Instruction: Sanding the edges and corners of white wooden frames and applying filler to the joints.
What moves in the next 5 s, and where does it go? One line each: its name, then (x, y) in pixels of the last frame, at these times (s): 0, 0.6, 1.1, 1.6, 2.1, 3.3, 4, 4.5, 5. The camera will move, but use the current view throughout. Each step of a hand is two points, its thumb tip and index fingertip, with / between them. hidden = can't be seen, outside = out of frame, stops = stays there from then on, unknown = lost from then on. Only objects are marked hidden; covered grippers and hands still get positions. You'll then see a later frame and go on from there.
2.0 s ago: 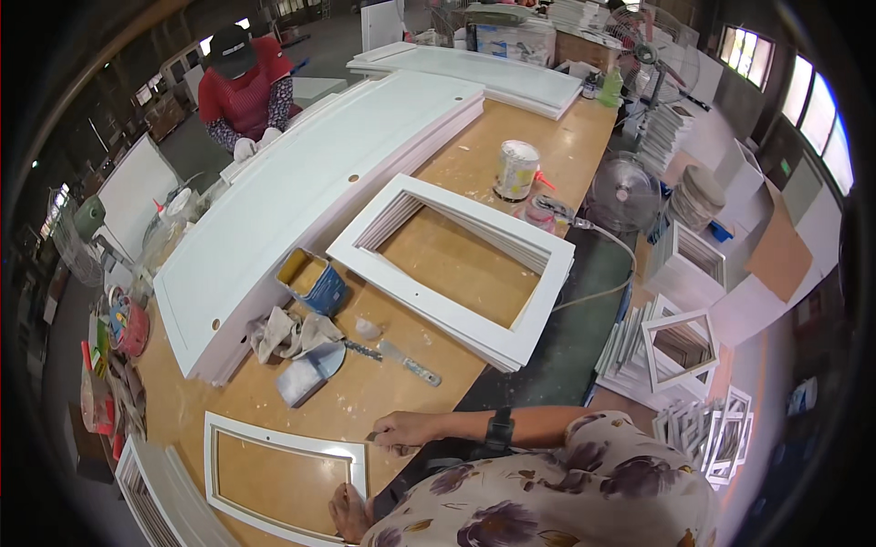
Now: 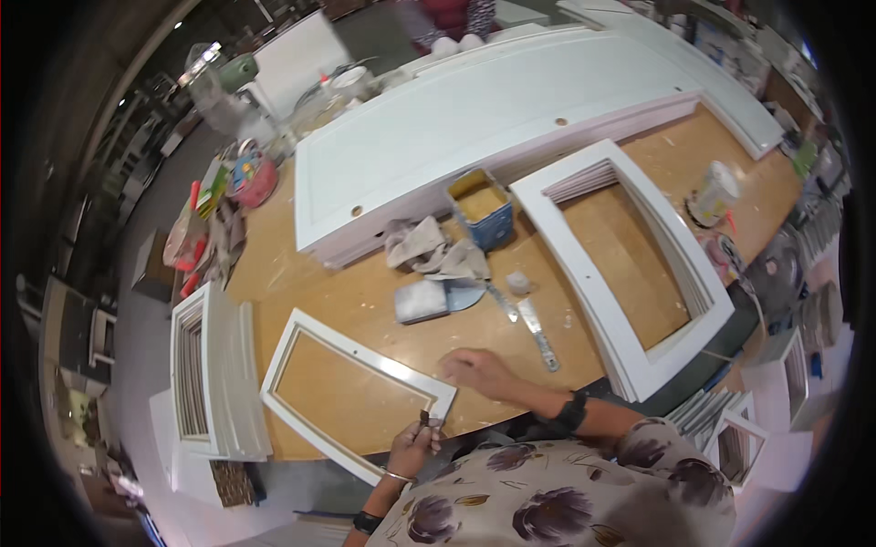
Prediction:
white wooden frame: (356, 397) (345, 407) (346, 401) (337, 405) (335, 396) (349, 400) (330, 410) (341, 411) (344, 409)
dark paint-flecked blade: (502, 304) (467, 343) (451, 367) (414, 406) (393, 403) (408, 422) (390, 452) (441, 378) (488, 324)
shiny steel scraper blade: (424, 420) (437, 420) (440, 412) (428, 434) (420, 430) hidden hidden (413, 471) (436, 424)
left hand: (422, 426)/(433, 429) (436, 425)/(447, 422) (432, 400)/(438, 414) (425, 406)/(430, 408) (409, 412)/(411, 409) (420, 439)/(425, 447) (398, 458)/(409, 454) (406, 455)/(420, 463) (403, 403)/(413, 395)
right hand: (449, 370)/(442, 366) (482, 349)/(479, 341) (456, 374)/(450, 364) (427, 401)/(410, 396) (409, 404)/(396, 407) (420, 422)/(405, 418) (400, 454)/(388, 450) (449, 386)/(440, 382) (429, 413)/(420, 420)

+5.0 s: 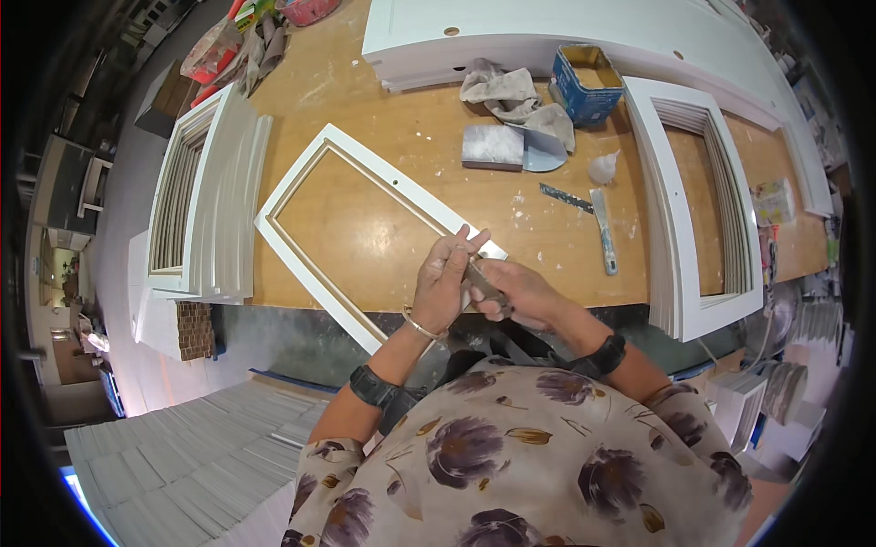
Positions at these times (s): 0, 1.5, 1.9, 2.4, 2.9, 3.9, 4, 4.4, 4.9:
shiny steel scraper blade: (486, 287) (483, 251) (485, 254) (482, 254) (501, 267) (511, 268) (500, 260) (489, 249) (485, 248)
left hand: (458, 249)/(469, 243) (467, 189)/(462, 186) stops
right hand: (483, 271)/(463, 279) (503, 265)/(490, 247) (505, 267)/(494, 252) (500, 266)/(493, 251) (520, 279)/(509, 261) (517, 272)/(512, 265) (513, 267)/(507, 257) (509, 258)/(495, 240) (508, 264)/(494, 244)

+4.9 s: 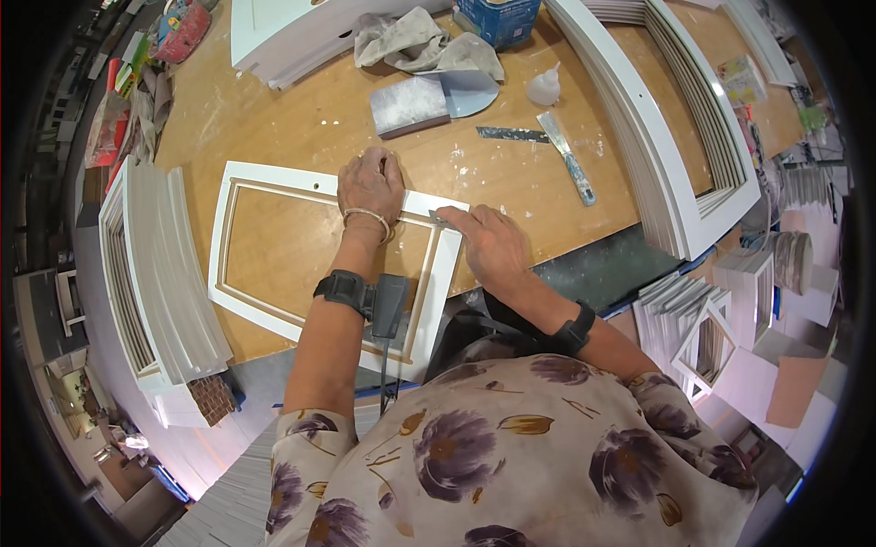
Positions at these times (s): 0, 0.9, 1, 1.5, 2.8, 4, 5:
white wooden frame: (333, 267) (335, 268) (335, 266) (334, 265) (318, 251) (319, 260) (321, 262)
shiny steel scraper blade: (441, 217) (446, 227) (448, 219) (497, 178) (503, 188) stops
red pneumatic orbital sander: hidden hidden hidden hidden (778, 151) (470, 269) (469, 272)
left hand: (391, 159)/(385, 162) (390, 160)/(386, 163) (391, 159)/(387, 162) (394, 157)/(391, 159) (421, 247)/(408, 258) (379, 148)/(373, 146) (380, 149)/(373, 148)
right hand: (469, 232)/(446, 215) (473, 239)/(451, 223) (471, 229)/(454, 214) (494, 206)/(505, 166) (774, 163)/(793, 144) (492, 304)/(471, 259) (491, 304)/(469, 262)

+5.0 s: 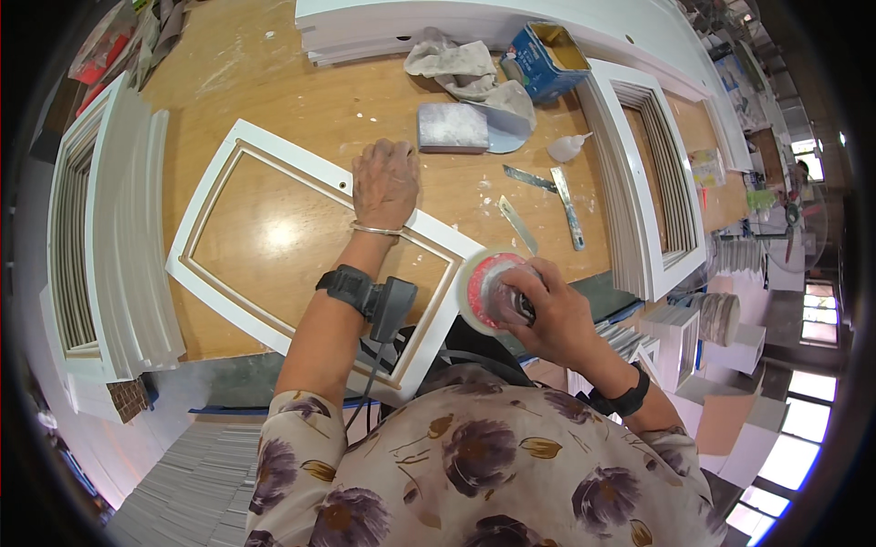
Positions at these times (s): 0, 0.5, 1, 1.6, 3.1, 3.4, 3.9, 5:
white wooden frame: (322, 260) (323, 263) (335, 265) (369, 274) (347, 257) (372, 273) (379, 273) (389, 252)
putty knife: (568, 208) (568, 208) (568, 208) (568, 208) (562, 197) (554, 212) (516, 215) (497, 210)
red pneumatic orbital sander: (498, 291) (497, 284) (587, 270) (738, 226) (706, 212) stops
left hand: (415, 159)/(406, 157) (413, 161)/(405, 155) (412, 158)/(407, 154) (440, 306)/(441, 271) (426, 207)/(401, 179) (426, 208)/(392, 186) (429, 213)/(424, 189) (438, 209)/(445, 188)
right hand: (510, 322)/(507, 281) (510, 317)/(506, 275) (584, 306)/(610, 257) (733, 239)/(756, 224) (552, 240)/(559, 216) (554, 238)/(564, 209) (512, 231)/(504, 216) (487, 230)/(483, 220)

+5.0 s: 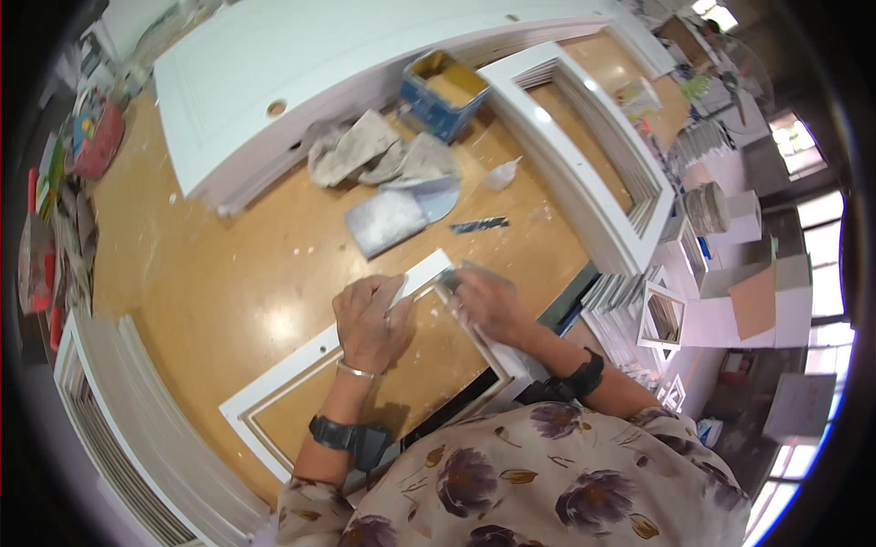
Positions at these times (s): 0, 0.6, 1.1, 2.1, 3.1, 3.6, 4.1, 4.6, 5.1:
white wooden frame: (383, 372) (430, 322) (430, 322) (430, 322) (444, 268) (403, 305) (389, 328) (369, 340) (349, 364)
putty knife: (453, 282) (417, 294) (524, 207) (634, 125) (634, 95) (636, 89) (636, 96) (637, 89) (662, 79)
left hand: (402, 309)/(398, 288) (400, 292)/(403, 293) (532, 220)/(529, 213) (555, 196)/(550, 205) (527, 258)/(519, 249) (483, 272)/(475, 265) (461, 295)/(452, 282) (433, 310)/(424, 296) (355, 295)/(328, 281)
right hand: (454, 300)/(446, 291) (437, 307)/(434, 296) (569, 223)/(565, 206) (668, 134)/(655, 123) (634, 91)/(630, 91) (644, 90)/(639, 85) (635, 92)/(631, 88) (644, 88)/(640, 83) (678, 87)/(666, 75)

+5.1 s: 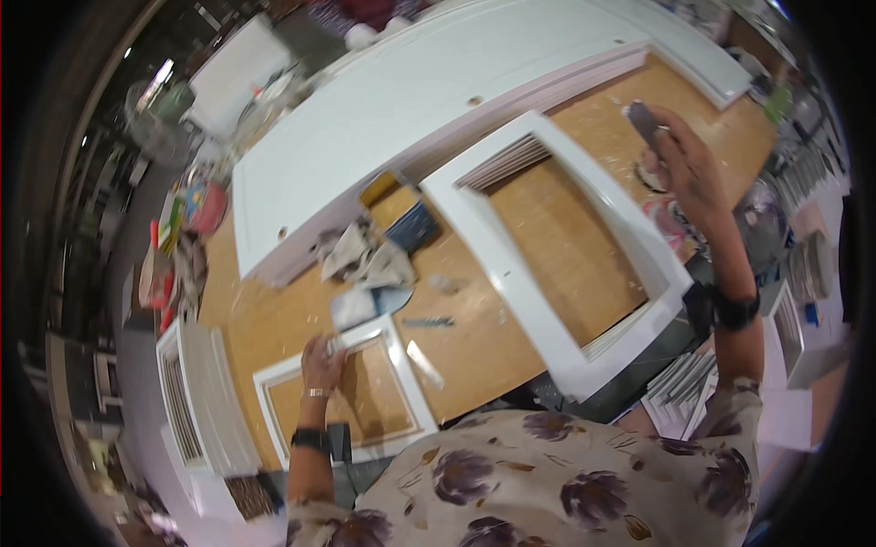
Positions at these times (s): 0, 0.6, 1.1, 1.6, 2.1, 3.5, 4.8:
white wooden frame: (345, 397) (310, 393) (294, 381) (293, 379) (298, 378) stops
putty knife: (649, 130) (388, 360) (386, 353) (387, 351) (388, 351) (393, 347) (396, 345)
right hand: (654, 141)/(639, 126) (394, 379)/(387, 357) (394, 373)/(384, 349) (391, 370)/(385, 349) (394, 372)/(386, 347) (403, 368)/(391, 342) (408, 357)/(391, 344)

